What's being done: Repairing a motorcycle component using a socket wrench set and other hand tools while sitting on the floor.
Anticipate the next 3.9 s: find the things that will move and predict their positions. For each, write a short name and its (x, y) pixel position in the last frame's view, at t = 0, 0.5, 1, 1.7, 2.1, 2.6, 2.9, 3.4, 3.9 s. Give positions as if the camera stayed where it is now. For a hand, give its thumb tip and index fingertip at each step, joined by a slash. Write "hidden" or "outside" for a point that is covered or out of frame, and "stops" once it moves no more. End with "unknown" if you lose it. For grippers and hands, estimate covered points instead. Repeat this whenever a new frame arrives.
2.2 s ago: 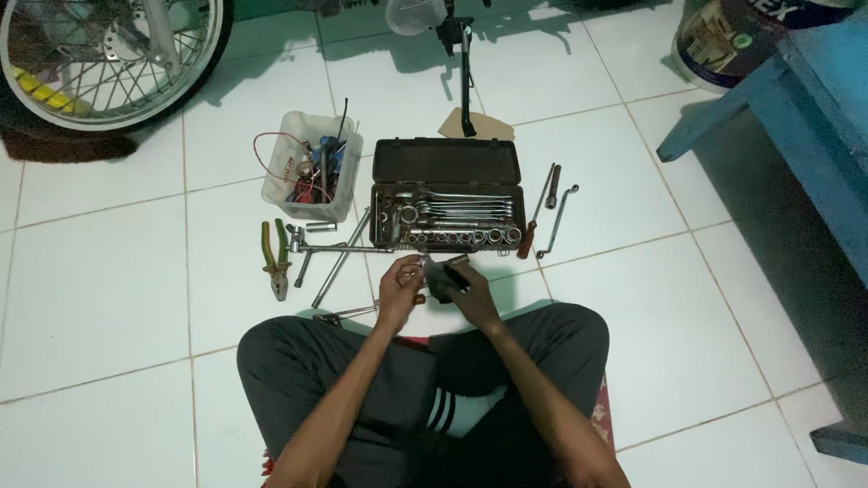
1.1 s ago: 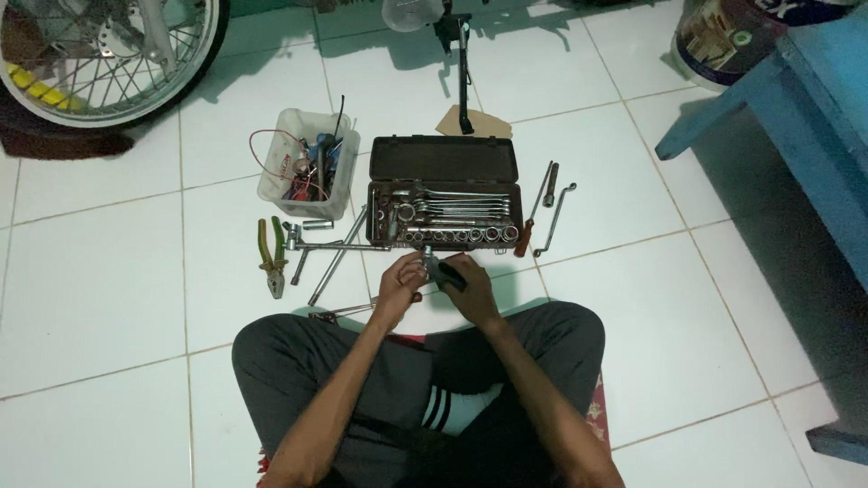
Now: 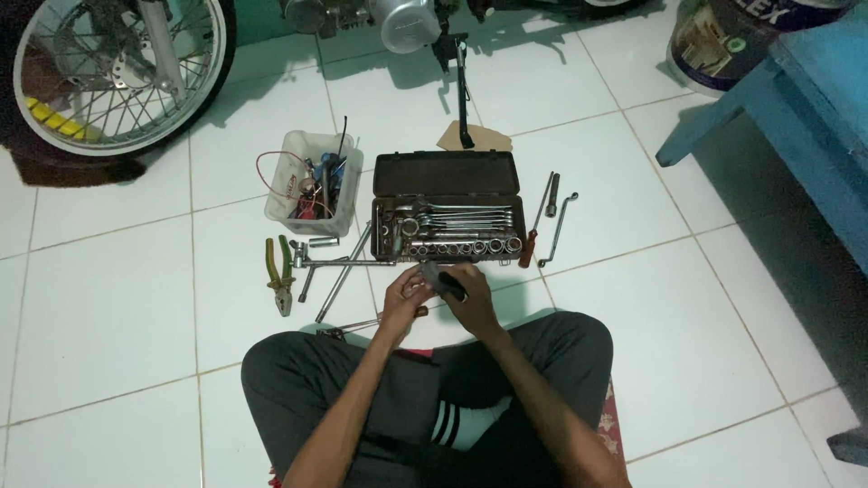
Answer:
left hand: (432, 286)/(423, 267) (434, 287)/(422, 269) (429, 287)/(425, 269) (431, 290)/(429, 276) (428, 287)/(429, 275) (426, 283)/(424, 271) (407, 271)/(399, 264) (420, 278)/(413, 269) (421, 280)/(414, 264)

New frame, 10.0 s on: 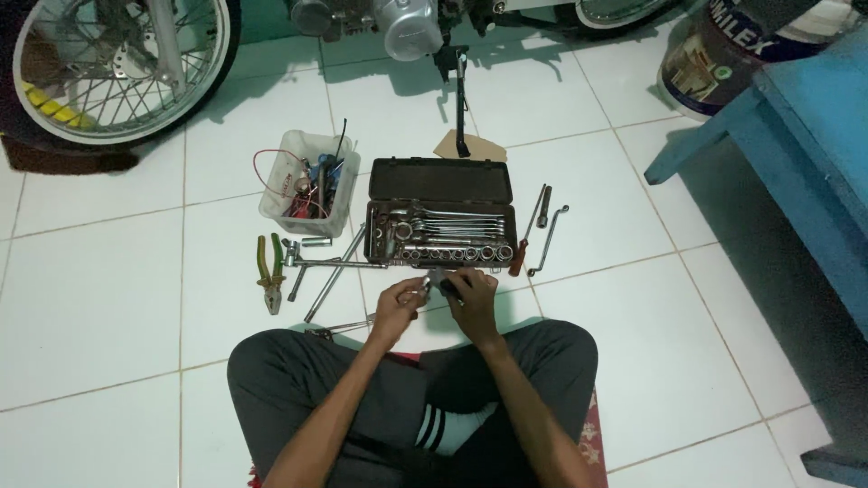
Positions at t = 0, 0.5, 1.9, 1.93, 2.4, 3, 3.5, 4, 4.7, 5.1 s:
dark gray folded sandpaper: (443, 283) (448, 285) (449, 285) (450, 284) (443, 290) (435, 302) (439, 297) (443, 292) stops
right hand: (448, 293)/(446, 277) (446, 289)/(448, 281) (449, 290)/(448, 277) (450, 287)/(450, 275) (439, 294)/(442, 276) (437, 308)/(427, 292) (436, 301)/(433, 289) (440, 294)/(438, 280) (440, 298)/(437, 283) (448, 296)/(438, 281)

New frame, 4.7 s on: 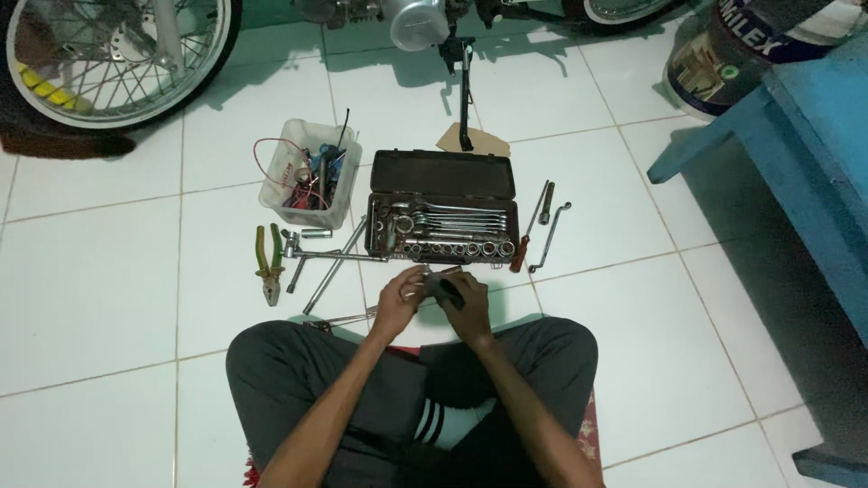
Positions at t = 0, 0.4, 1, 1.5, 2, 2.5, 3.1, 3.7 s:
small shiny metal motorcycle part: (423, 279) (423, 288) (430, 277) (429, 280) (427, 283) (431, 284) (402, 278) (415, 284)
dark gray folded sandpaper: (443, 289) (442, 283) (460, 274) (452, 275) (447, 281) (455, 269) (447, 317) (443, 329)
left hand: (422, 294)/(423, 266) (430, 298)/(432, 272) (425, 287)/(424, 264) (429, 288)/(427, 266) (422, 289)/(424, 266) (425, 295)/(433, 276) (406, 284)/(398, 267) (417, 287)/(409, 272)
right hand: (442, 291)/(439, 276) (449, 289)/(440, 274) (459, 278)/(459, 268) (453, 276)/(450, 269) (449, 284)/(448, 269) (454, 269)/(454, 257) (443, 323)/(449, 305) (423, 302)/(425, 291)

